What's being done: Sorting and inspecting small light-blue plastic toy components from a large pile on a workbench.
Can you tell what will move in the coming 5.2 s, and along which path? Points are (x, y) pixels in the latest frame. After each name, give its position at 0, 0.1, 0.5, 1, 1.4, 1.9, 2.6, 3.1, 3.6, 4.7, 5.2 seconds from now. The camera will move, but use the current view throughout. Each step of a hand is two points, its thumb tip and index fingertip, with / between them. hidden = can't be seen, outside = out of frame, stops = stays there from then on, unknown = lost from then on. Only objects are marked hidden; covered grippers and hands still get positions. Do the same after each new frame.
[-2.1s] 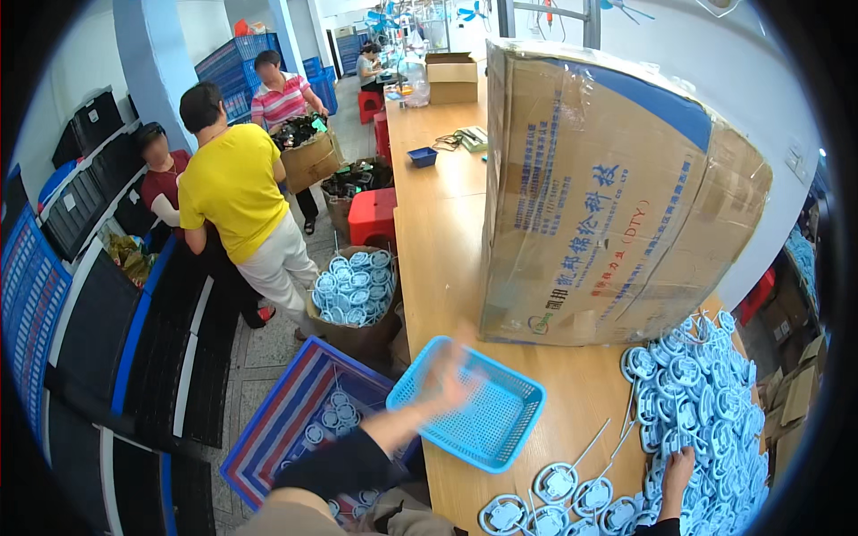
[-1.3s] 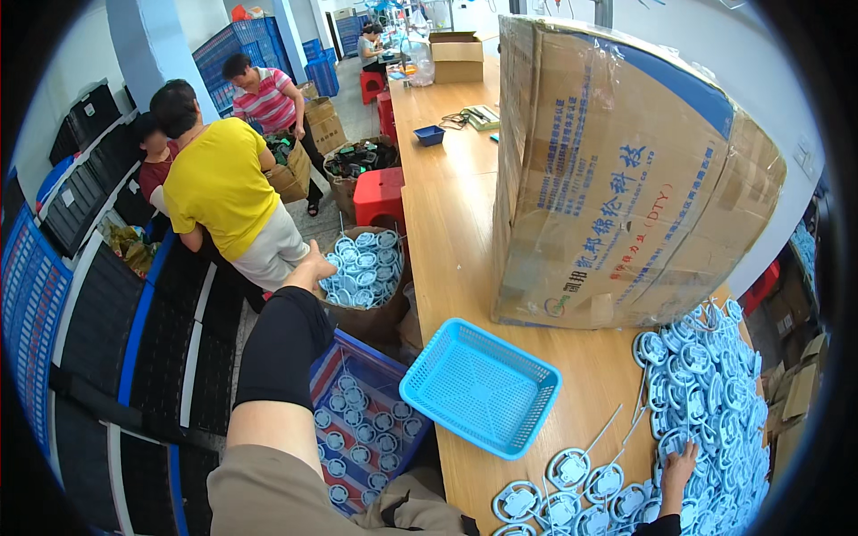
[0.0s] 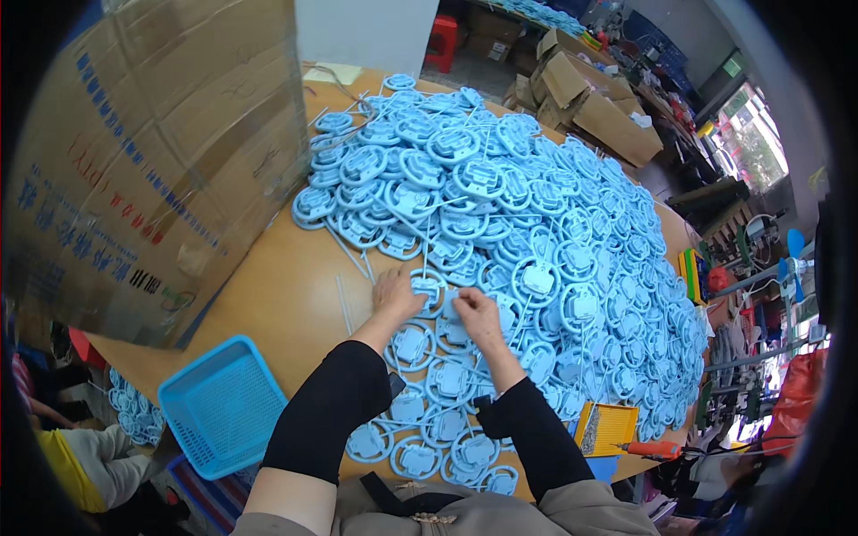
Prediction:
light-blue plastic ring with stem: (424, 292) (424, 296) (443, 321) (464, 380) (583, 333) (594, 302) (594, 302) hidden hidden hidden hidden
light-blue plastic ring with stem: hidden hidden hidden hidden (498, 312) (495, 278) (429, 295) (374, 310) (345, 340) (262, 410) (96, 498)
left hand: (423, 289)/(408, 269) (413, 297)/(397, 275) (419, 329)/(407, 311) (419, 384)/(402, 352) (443, 381)/(435, 337) (482, 348)/(473, 314) (428, 291)/(417, 287) (368, 314)/(361, 308) (325, 349)/(332, 337) (247, 438)/(244, 406) unknown
right hand: (454, 300)/(454, 296) (445, 304)/(445, 301) (435, 333)/(439, 330) (430, 370)/(427, 350) (550, 347)/(545, 335) (504, 310)/(508, 291) (444, 321)/(443, 308) (486, 287)/(501, 263) (434, 299)/(439, 296) (446, 316)/(461, 292) (450, 308)/(465, 290)

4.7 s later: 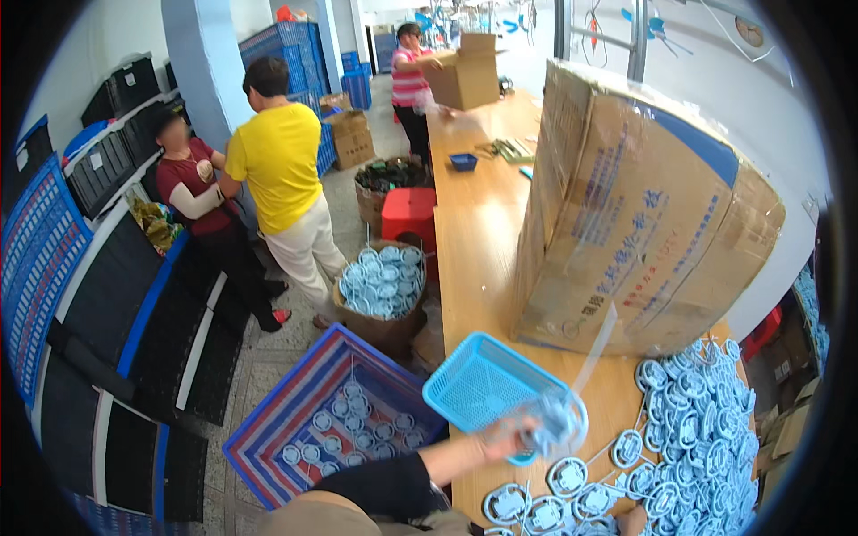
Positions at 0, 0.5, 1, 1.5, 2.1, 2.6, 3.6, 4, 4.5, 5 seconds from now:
light-blue plastic ring with stem: (554, 422) (369, 260) (396, 283) (410, 283) (480, 337) (537, 435) (563, 444) (567, 455) (565, 461) (565, 480)
light-blue plastic ring with stem: hidden hidden hidden (632, 489) (642, 471) (637, 477) stops
small light-blue plastic cover: hidden hidden hidden hidden (612, 480) hidden hidden (566, 463) (569, 466) (567, 485)
left hand: (538, 421)/(552, 409) (350, 268)/(362, 252) (370, 283)/(389, 269) (394, 287)/(409, 272) (469, 335)/(486, 329) (536, 432)/(546, 417) (561, 449)/(563, 431) (568, 454)/(574, 441) (574, 459)/(575, 451) (570, 484)/(570, 472)
right hand: (619, 506)/(635, 505) (629, 504)/(643, 504) (639, 501)/(651, 495) (644, 507)/(647, 508) (611, 495)/(615, 493) (601, 490)/(604, 487) (628, 486)/(626, 486) (572, 474)/(576, 471) (580, 476)/(591, 466) (580, 490)/(578, 492)

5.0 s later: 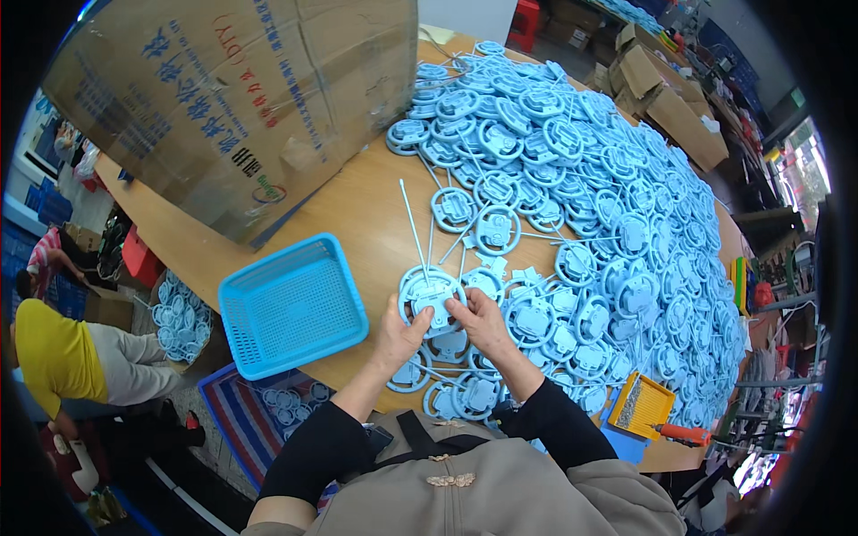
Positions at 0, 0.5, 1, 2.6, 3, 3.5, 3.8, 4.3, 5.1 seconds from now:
light-blue plastic ring with stem: (453, 208) (453, 208) (455, 214) (425, 255) (411, 224) (419, 232) (389, 239) stops
light-blue plastic ring with stem: (497, 229) (497, 229) (497, 229) (497, 229) (501, 234) (501, 237) (442, 252) (402, 257) (457, 253)
small light-blue plastic cover: (432, 310) (430, 289) hidden hidden hidden hidden hidden hidden hidden
small light-blue plastic cover: (492, 265) (498, 260) (507, 256) hidden hidden hidden hidden hidden hidden
small light-blue plastic cover: hidden hidden hidden hidden hidden hidden hidden (504, 247) (459, 259)
left hand: (430, 310)/(420, 296) (418, 281)/(396, 251) (459, 214)/(438, 203) (412, 252)/(410, 242) (407, 214)/(398, 216) (414, 227)/(384, 222) (443, 289)/(456, 241) (369, 250)/(379, 246) (453, 259)/(440, 250)
right hand: (447, 302)/(452, 301) (502, 269)/(514, 259) (517, 257)/(521, 263) (438, 266)/(437, 268) (508, 253)/(521, 216) (495, 251)/(509, 213) (451, 287)/(465, 239) (505, 253)/(514, 240) (466, 279)/(473, 263)

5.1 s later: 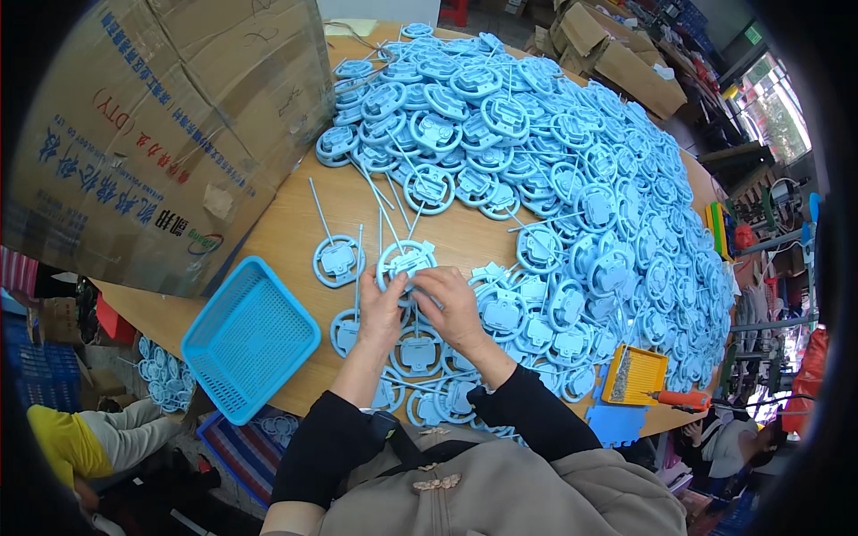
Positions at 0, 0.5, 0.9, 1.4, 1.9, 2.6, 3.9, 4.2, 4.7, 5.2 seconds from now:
light-blue plastic ring with stem: (406, 268) (397, 264) (340, 214) (298, 240) (331, 289) (655, 258) (367, 359) (379, 351) (383, 348) (386, 353)
light-blue plastic ring with stem: (429, 189) (429, 189) (433, 191) (451, 222) (410, 273) stops
small light-blue plastic cover: (410, 272) (397, 269) (349, 221) (306, 245) (338, 292) hidden hidden (379, 346) (386, 343) (432, 305)
left hand: (405, 272)/(392, 263) (397, 269)/(377, 254) (350, 238)/(329, 218) (321, 273)/(299, 248) (331, 310)/(310, 275) (345, 346)/(332, 314) (325, 333)/(364, 309) (345, 326)/(379, 305) (358, 323)/(386, 307) (361, 344)/(387, 312)
right hand: (422, 291)/(425, 274) (415, 262)/(417, 259) (431, 228)/(424, 221) (462, 246)/(455, 236) (410, 322)/(402, 290) (706, 301)/(721, 228) (374, 353)/(371, 297) (402, 363)/(399, 338) (412, 364)/(410, 350) (447, 314)/(442, 300)

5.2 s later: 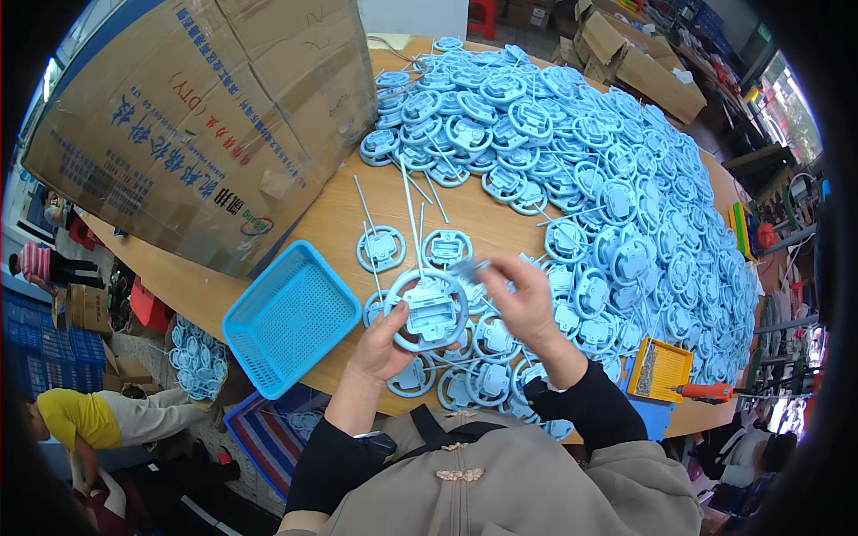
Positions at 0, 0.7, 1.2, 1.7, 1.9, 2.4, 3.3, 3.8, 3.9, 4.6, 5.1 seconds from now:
light-blue plastic ring with stem: (425, 310) (469, 316) (441, 293) (440, 300) (441, 308) (416, 312) (413, 305) stops
light-blue plastic ring with stem: (446, 251) (446, 251) (446, 251) (446, 251) (446, 251) (448, 247) (404, 252) (436, 242) (437, 243) (420, 257) (430, 231)
light-blue plastic ring with stem: (504, 182) (504, 182) (504, 182) (504, 182) (504, 182) (504, 182) (504, 182) (504, 182) (504, 182) (506, 183) (451, 249)
small light-blue plastic cover: (468, 269) (531, 256) (449, 295) (443, 306) (442, 313) (415, 317) hidden hidden hidden hidden hidden
small light-blue plastic cover: hidden hidden hidden hidden hidden hidden (464, 252) (448, 244) (445, 243) (421, 260) hidden
left hand: (403, 301)/(427, 279) (453, 328)/(470, 284) (425, 284)/(437, 270) (434, 303)/(437, 286) (444, 318)/(441, 299) (409, 314)/(379, 286) (406, 268)/(408, 257) (437, 263)/(432, 246) (441, 267)/(433, 245) (413, 273)/(402, 260) (437, 243)/(437, 244)
right hand: (481, 277)/(477, 265) (540, 261)/(536, 256) (468, 313)/(460, 296) (462, 299)/(458, 290) (462, 311)/(457, 305) (446, 265)/(447, 232) (469, 264)/(468, 250) (453, 257)/(453, 258) (455, 256)/(454, 256) (506, 209)/(521, 181) (452, 272)/(466, 242)

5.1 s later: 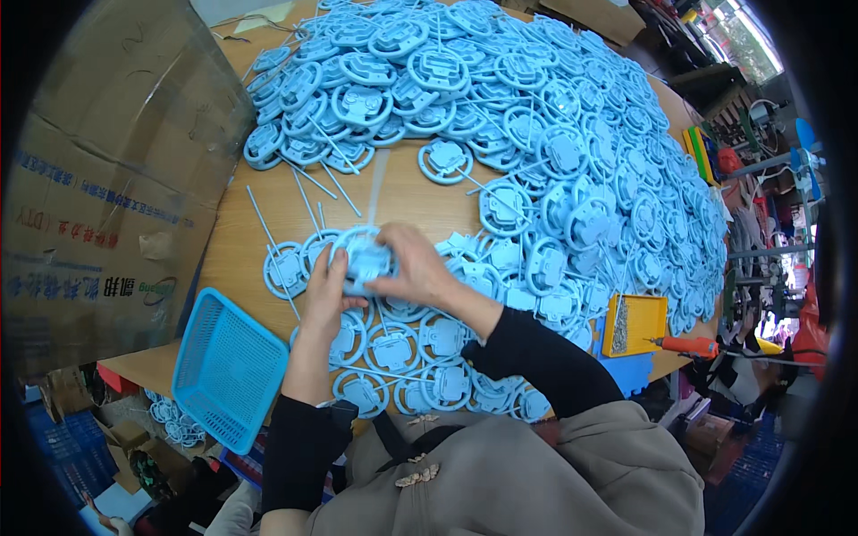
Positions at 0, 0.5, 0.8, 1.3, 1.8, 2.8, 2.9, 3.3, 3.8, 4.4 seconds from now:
light-blue plastic ring with stem: (362, 259) (453, 358) (429, 347) hidden hidden (458, 345) (477, 327) (427, 315) (420, 274) (442, 307)
left hand: (345, 254)/(348, 249) (452, 356)/(458, 334) (439, 345)/(447, 323) (409, 303)/(417, 291) (462, 291)/(470, 280) (447, 338)/(451, 316) (466, 320)/(470, 297) (416, 312)/(420, 288) (411, 267)/(413, 256) (428, 310)/(431, 278)
right hand: (372, 283)/(380, 241) (499, 341)/(501, 285) (452, 307)/(446, 279) (449, 296)/(458, 274) (467, 308)/(474, 288) (495, 301)/(509, 275) (486, 293)/(482, 282) (468, 271)/(471, 268) (496, 268)/(498, 262) (456, 310)/(476, 282)

